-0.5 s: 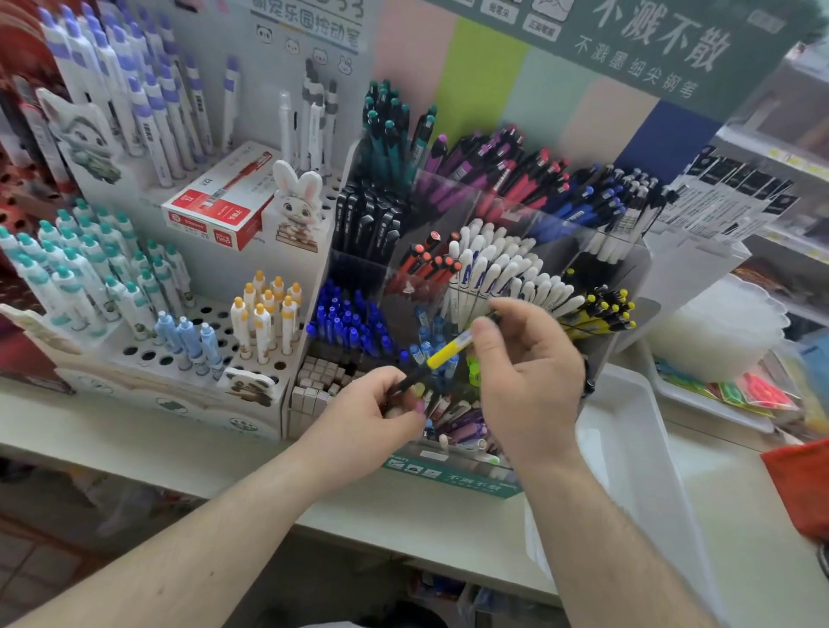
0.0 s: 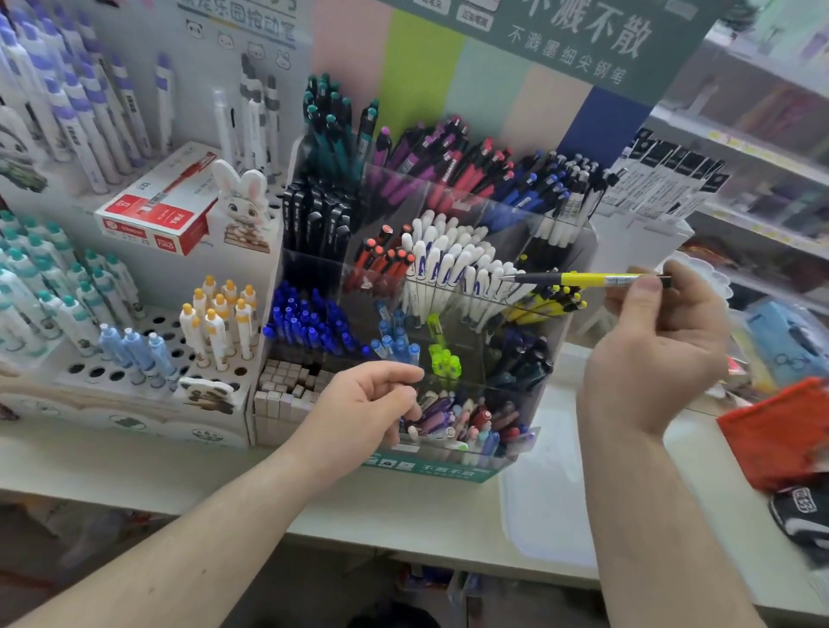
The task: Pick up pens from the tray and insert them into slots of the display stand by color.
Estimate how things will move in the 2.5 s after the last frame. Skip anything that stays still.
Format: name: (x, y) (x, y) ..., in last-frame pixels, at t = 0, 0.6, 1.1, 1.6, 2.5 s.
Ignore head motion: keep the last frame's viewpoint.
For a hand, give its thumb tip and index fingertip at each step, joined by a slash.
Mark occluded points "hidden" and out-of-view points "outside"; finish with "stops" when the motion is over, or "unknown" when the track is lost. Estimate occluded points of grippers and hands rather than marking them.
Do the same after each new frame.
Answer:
white plastic tray: (563, 460) (563, 460) (563, 460) (563, 460) (750, 509)
left hand: (407, 389)/(424, 372) (420, 408)/(438, 389) (434, 432)/(452, 415) (504, 524)/(497, 502) (535, 460)/(523, 463)
right hand: (652, 279)/(667, 266) (553, 268)/(549, 255) (564, 315)/(575, 261) (566, 514)/(555, 497) (583, 487)/(590, 480)

